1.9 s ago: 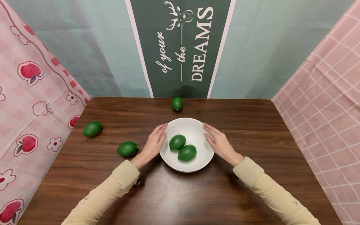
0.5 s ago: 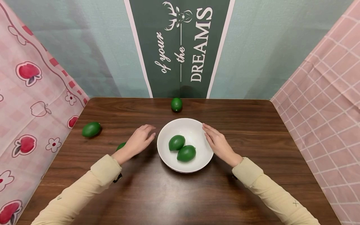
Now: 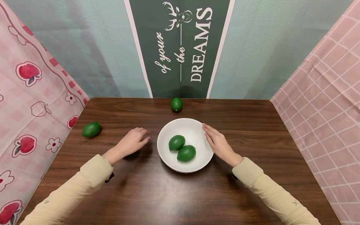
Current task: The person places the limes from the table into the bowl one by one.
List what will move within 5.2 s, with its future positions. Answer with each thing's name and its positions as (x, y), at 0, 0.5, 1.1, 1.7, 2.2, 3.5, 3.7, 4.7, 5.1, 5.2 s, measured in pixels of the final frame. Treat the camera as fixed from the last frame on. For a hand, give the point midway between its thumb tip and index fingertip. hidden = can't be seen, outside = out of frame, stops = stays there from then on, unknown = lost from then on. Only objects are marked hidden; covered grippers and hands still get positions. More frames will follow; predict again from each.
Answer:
green lime: (126, 149) (126, 149) (126, 149) (126, 149) (128, 149) (129, 150) (129, 150) (133, 146) (134, 143) (135, 142)
left hand: (151, 136) (146, 142) (140, 145) (137, 148) (136, 149) (137, 151) (137, 151) (140, 147) (143, 144) (143, 143)

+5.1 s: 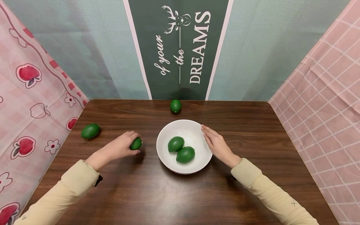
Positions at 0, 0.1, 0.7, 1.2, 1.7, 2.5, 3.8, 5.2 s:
green lime: (134, 144) (134, 143) (138, 143) (142, 143) (146, 143) (157, 143) (171, 148) (178, 152)
left hand: (142, 145) (142, 145) (146, 144) (150, 145) (156, 145) (165, 144) (179, 150) (183, 154)

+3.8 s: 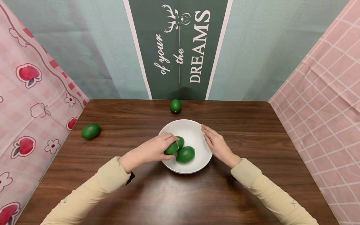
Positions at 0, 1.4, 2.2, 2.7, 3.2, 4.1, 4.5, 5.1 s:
green lime: (170, 148) (178, 152) stops
left hand: (179, 150) (183, 153) (176, 144) (168, 138) (158, 135) (140, 130) (132, 127) (119, 123)

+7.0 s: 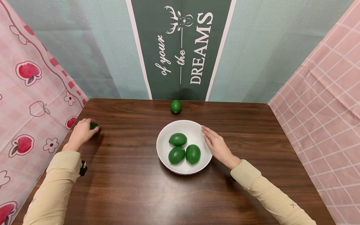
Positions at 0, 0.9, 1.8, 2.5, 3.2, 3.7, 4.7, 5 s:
green lime: (91, 129) (91, 130) (92, 132) (96, 130) (104, 128) (110, 127) (120, 126) (123, 126)
left hand: (96, 125) (95, 128) (96, 133) (101, 130) (109, 127) (115, 126) (126, 125) (129, 125)

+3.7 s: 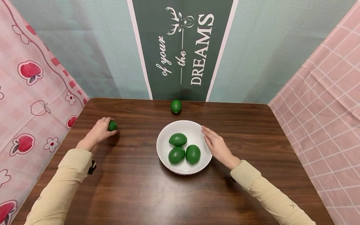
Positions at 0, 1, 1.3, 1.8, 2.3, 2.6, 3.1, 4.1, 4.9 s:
green lime: (110, 127) (120, 125) (123, 126) (127, 127) (132, 127) (135, 128) (141, 128) (155, 131) (166, 134)
left hand: (116, 126) (126, 125) (130, 125) (134, 126) (139, 127) (142, 128) (149, 129) (164, 131) (175, 135)

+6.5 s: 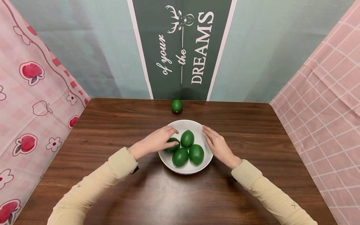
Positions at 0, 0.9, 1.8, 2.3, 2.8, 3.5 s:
left hand: (181, 139) (180, 123) (177, 107) (178, 103) (180, 103) (182, 105)

